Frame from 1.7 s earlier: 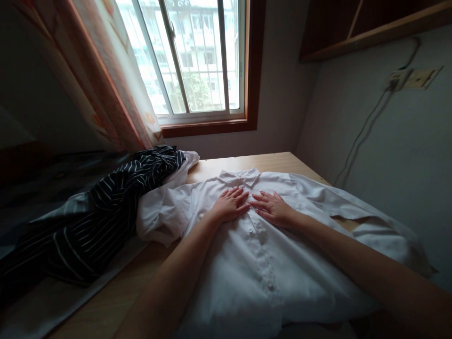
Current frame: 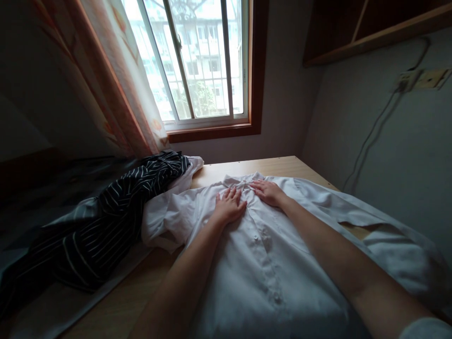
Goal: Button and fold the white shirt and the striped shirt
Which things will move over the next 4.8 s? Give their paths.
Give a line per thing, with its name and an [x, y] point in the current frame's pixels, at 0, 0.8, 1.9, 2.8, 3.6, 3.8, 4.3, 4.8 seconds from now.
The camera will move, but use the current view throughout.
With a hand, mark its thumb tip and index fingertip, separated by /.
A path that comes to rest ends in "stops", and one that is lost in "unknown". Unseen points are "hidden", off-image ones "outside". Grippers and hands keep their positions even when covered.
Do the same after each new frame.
white button-up shirt: [261, 245] [259, 244] [260, 242] [259, 225] [260, 225] stops
left hand: [246, 202]/[241, 192] [240, 188]/[232, 180] [238, 190]/[239, 182] [241, 195]/[236, 187] [242, 199]/[242, 203] [244, 202]/[245, 205] [250, 210]/[248, 203] [251, 215]/[250, 205]
right hand: [254, 190]/[249, 185] [255, 179]/[252, 185] [262, 207]/[258, 200] [258, 199]/[258, 190] [258, 191]/[254, 189] [251, 198]/[252, 197] [251, 203]/[256, 201] [260, 205]/[261, 206]

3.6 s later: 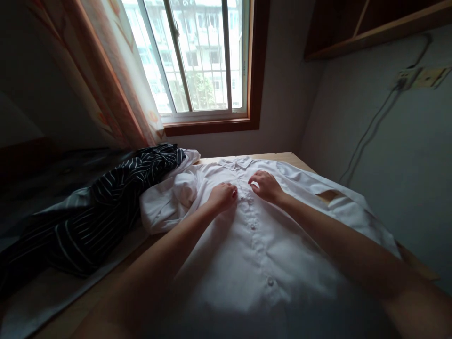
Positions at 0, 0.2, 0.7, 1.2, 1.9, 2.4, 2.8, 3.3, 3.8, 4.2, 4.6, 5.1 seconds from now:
left hand: [236, 192]/[236, 197] [237, 195]/[239, 199] [243, 203]/[242, 197] [244, 208]/[244, 199] [247, 213]/[244, 200] [237, 205]/[244, 199] [240, 200]/[246, 201] [241, 200]/[242, 200] stops
right hand: [252, 185]/[248, 184] [245, 192]/[246, 191] [245, 197]/[250, 195] [253, 199]/[254, 200] [248, 202]/[248, 204] [243, 207]/[246, 200] [250, 193]/[249, 198] [247, 201]/[244, 203] [249, 199]/[248, 200] [249, 199]/[249, 200] [249, 200]/[247, 200] [248, 200]/[244, 201]

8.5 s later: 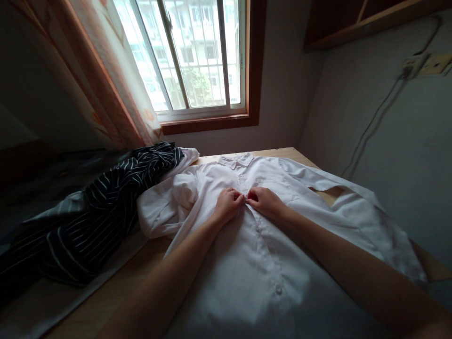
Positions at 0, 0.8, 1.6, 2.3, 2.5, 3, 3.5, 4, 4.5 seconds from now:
left hand: [242, 196]/[244, 203] [243, 197]/[244, 204] [243, 197]/[244, 204] [242, 197]/[244, 202] [241, 197]/[243, 202] [243, 197]/[242, 203] [248, 201]/[250, 193] [248, 203]/[243, 189] [239, 198]/[243, 198]
right hand: [247, 200]/[249, 202] [247, 199]/[249, 201] [248, 196]/[249, 202] [245, 196]/[245, 198] [246, 194]/[246, 198] [245, 193]/[246, 200] [253, 191]/[248, 187] [249, 196]/[252, 183] [252, 191]/[249, 192]

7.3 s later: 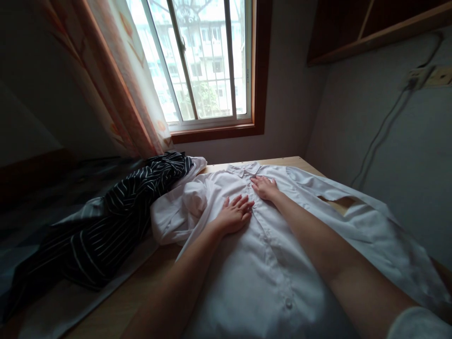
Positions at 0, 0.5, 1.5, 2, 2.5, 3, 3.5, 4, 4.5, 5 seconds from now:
white button-up shirt: [266, 233] [267, 232] [261, 219] [259, 219] [261, 220] stops
left hand: [251, 213]/[254, 204] [251, 213]/[253, 204] [248, 200]/[251, 193] [247, 204]/[250, 199] [255, 224]/[250, 206] [258, 237]/[256, 212] unknown
right hand: [252, 184]/[251, 179] [254, 177]/[259, 171] [265, 197]/[266, 189] [263, 195]/[263, 187] [255, 214]/[261, 209] [271, 212]/[268, 207] [289, 227]/[272, 209] [285, 215]/[279, 212] [277, 234]/[267, 230] [264, 224]/[259, 219]

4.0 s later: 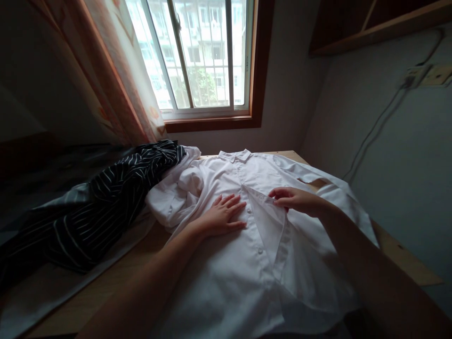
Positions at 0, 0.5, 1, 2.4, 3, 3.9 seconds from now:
left hand: [247, 226]/[247, 205] [246, 228]/[246, 206] [246, 218]/[248, 209] [248, 211]/[245, 211] stops
right hand: [273, 206]/[268, 204] [264, 224]/[256, 220] [253, 215]/[249, 210] [255, 205]/[253, 208] [254, 208]/[250, 210] [252, 208]/[249, 210]

